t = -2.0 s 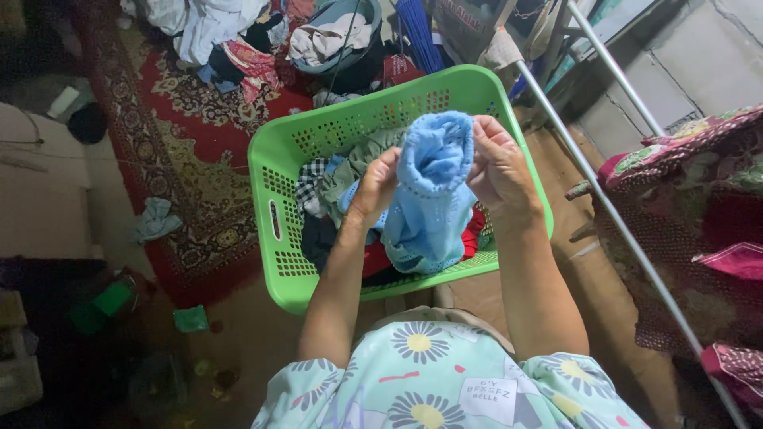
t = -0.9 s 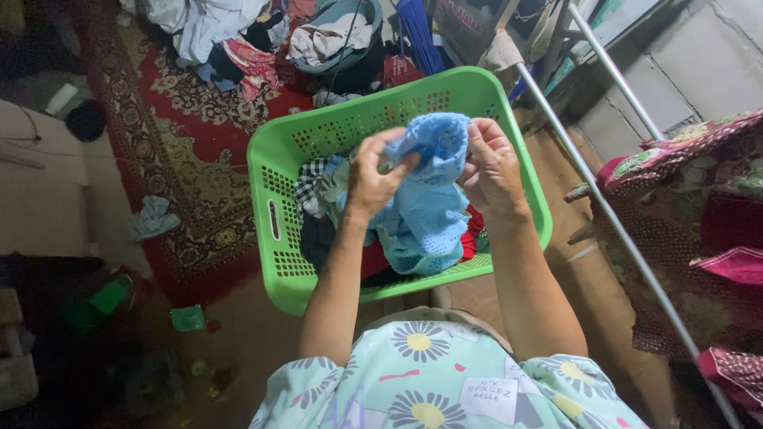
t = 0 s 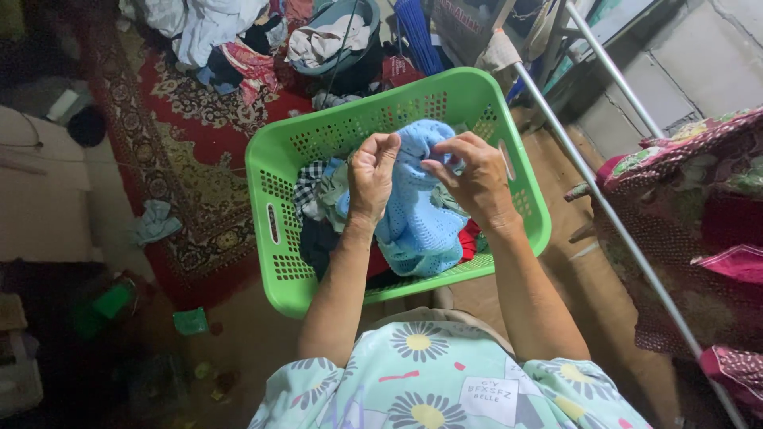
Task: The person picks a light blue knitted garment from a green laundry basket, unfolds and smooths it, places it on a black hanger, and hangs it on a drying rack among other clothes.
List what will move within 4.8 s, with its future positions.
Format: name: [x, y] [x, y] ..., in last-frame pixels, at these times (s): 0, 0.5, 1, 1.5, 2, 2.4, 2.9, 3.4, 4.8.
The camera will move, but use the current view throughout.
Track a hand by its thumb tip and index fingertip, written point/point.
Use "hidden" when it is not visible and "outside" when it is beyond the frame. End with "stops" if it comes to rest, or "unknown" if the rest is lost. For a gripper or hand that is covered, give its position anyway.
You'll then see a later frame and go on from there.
left hand: [396, 136]/[402, 143] [402, 157]/[414, 167] [395, 151]/[391, 151] [401, 151]/[401, 153] [399, 134]/[406, 144] [426, 158]/[417, 147] [378, 133]/[398, 136] [402, 137]/[404, 138] [419, 156]/[423, 141]
right hand: [426, 164]/[433, 152] [466, 125]/[462, 131] [484, 120]/[481, 127] [475, 126]/[470, 136] [437, 153]/[443, 145] [450, 142]/[451, 137] [443, 145]/[447, 136] [442, 145]/[442, 141] [461, 140]/[461, 129]

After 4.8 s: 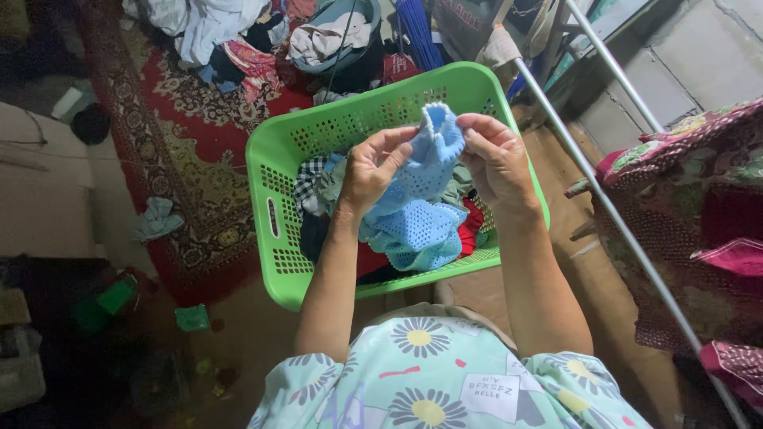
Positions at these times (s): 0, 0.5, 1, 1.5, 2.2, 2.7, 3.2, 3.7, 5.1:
light blue knitted garment: [417, 197] [414, 195] [413, 194] [416, 194] [418, 193] [398, 199] [396, 207] [393, 199] [375, 148]
left hand: [416, 145]/[420, 130] [377, 124]/[387, 131] [375, 127]/[391, 134] [385, 133]/[394, 139] [376, 133]/[386, 140] [349, 147]/[349, 147] [337, 177]/[319, 170] [388, 199]/[377, 183] [299, 109]/[316, 105]
right hand: [458, 130]/[459, 119] [447, 140]/[450, 132] [430, 150]/[434, 137] [452, 135]/[446, 122] [464, 119]/[461, 117] [444, 137]/[447, 137] [437, 156]/[441, 155] [431, 191]/[439, 186] [407, 171]/[421, 154]

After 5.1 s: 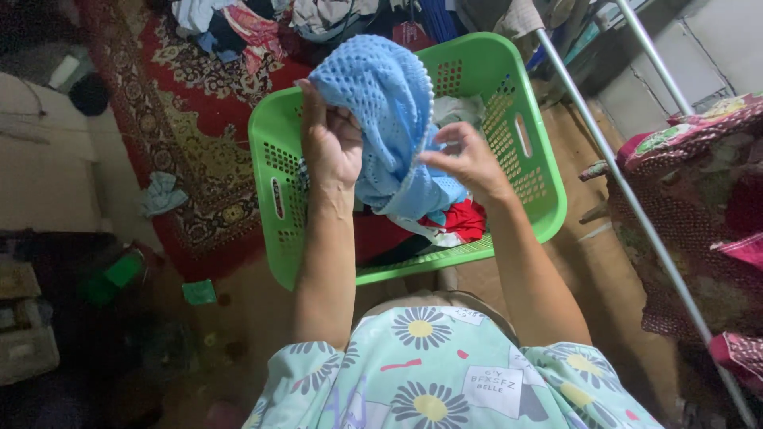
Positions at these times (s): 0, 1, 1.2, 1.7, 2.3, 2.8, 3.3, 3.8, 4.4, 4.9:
light blue knitted garment: [387, 131] [426, 173] [433, 176] [418, 180] [445, 161] [439, 182] [436, 175] [433, 179] [446, 179] [436, 183]
left hand: [305, 88]/[324, 83] [425, 186]/[400, 130] [432, 173]/[430, 160] [376, 129]/[390, 131] [429, 169]/[416, 120] [435, 162]/[438, 155] [414, 126]/[416, 123] [390, 117]/[396, 127] [427, 144]/[423, 143] [385, 114]/[394, 124]
right hand: [421, 157]/[435, 137] [461, 104]/[463, 111] [460, 106]/[464, 110] [443, 185]/[443, 163] [477, 98]/[483, 84] [467, 124]/[470, 110] [448, 150]/[458, 125] [441, 150]/[444, 137] [470, 112]/[471, 109] [443, 145]/[443, 126]

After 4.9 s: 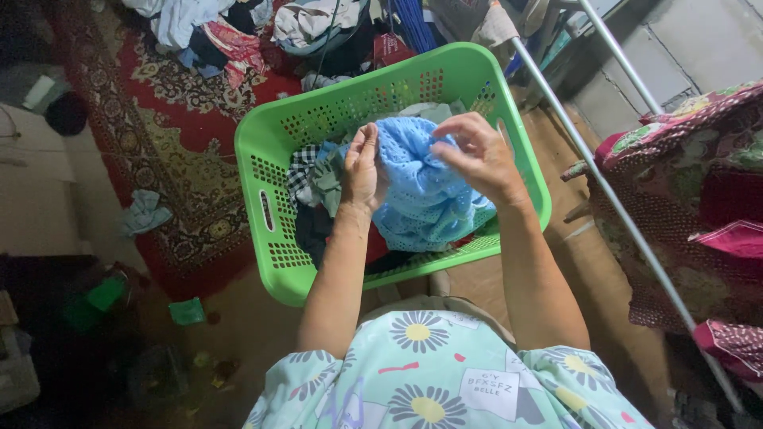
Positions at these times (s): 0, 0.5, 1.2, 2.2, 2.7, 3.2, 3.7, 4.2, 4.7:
light blue knitted garment: [426, 188] [422, 186] [422, 181] [422, 179] [429, 183] [421, 185] [427, 170] [424, 180] [427, 183]
left hand: [372, 122]/[381, 132] [397, 148]/[384, 129] [376, 116]/[384, 128] [377, 119]/[378, 123] [410, 131]/[408, 134] [388, 114]/[386, 120] [363, 107]/[369, 115] [371, 104]/[381, 117] [406, 129]/[400, 138]
right hand: [431, 151]/[430, 132] [450, 128]/[447, 127] [447, 122]/[461, 113] [442, 118]/[443, 111] [444, 121]/[448, 117] [428, 142]/[433, 137] [487, 95]/[493, 91] [425, 135]/[436, 118] [451, 110]/[447, 112]

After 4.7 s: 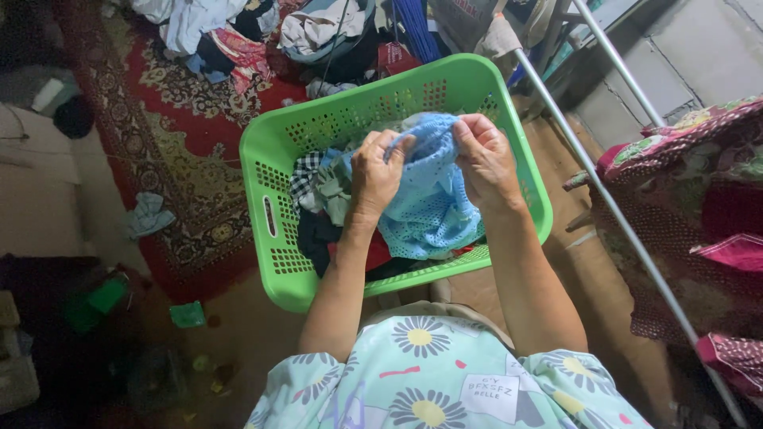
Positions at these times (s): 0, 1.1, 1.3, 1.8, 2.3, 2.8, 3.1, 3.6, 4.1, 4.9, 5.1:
left hand: [409, 139]/[404, 148] [375, 124]/[383, 145] [370, 127]/[380, 142] [412, 156]/[417, 144] [410, 160]/[414, 141] [385, 126]/[387, 130] [377, 123]/[378, 123] [381, 124]/[384, 124] [353, 116]/[359, 120] [360, 121]/[362, 122] [373, 124]/[376, 126]
right hand: [454, 121]/[451, 123] [423, 155]/[424, 140] [432, 142]/[436, 136] [454, 132]/[459, 127] [457, 131]/[462, 124] [468, 135]/[474, 127] [464, 130]/[475, 118] [470, 113]/[464, 121] [431, 158]/[435, 127] [454, 128]/[455, 129] [419, 157]/[419, 155]

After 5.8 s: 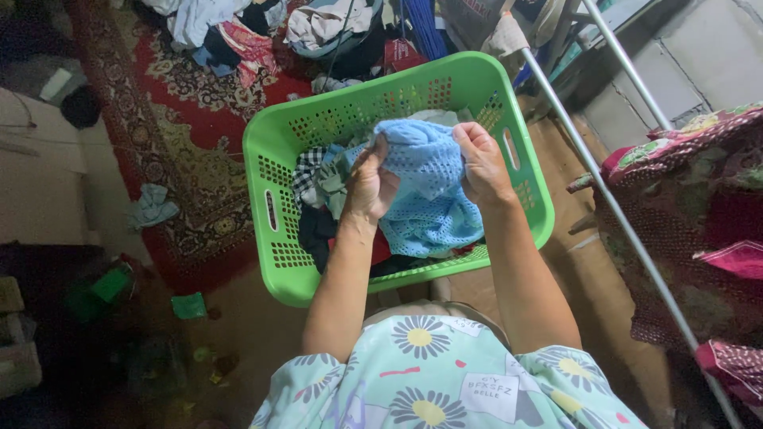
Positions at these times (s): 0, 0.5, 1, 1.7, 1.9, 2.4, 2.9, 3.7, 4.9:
left hand: [388, 132]/[396, 128] [384, 127]/[391, 123] [384, 130]/[380, 116] [398, 147]/[392, 124] [399, 153]/[409, 141] [395, 134]/[399, 139] [365, 123]/[370, 124] [307, 131]/[310, 131] [374, 143]/[378, 146]
right hand: [455, 126]/[451, 131] [436, 136]/[443, 129] [427, 149]/[429, 144] [438, 140]/[439, 136] [433, 143]/[435, 138] [439, 139]/[442, 135] [433, 148]/[442, 123] [498, 153]/[498, 146] [443, 141]/[440, 140]

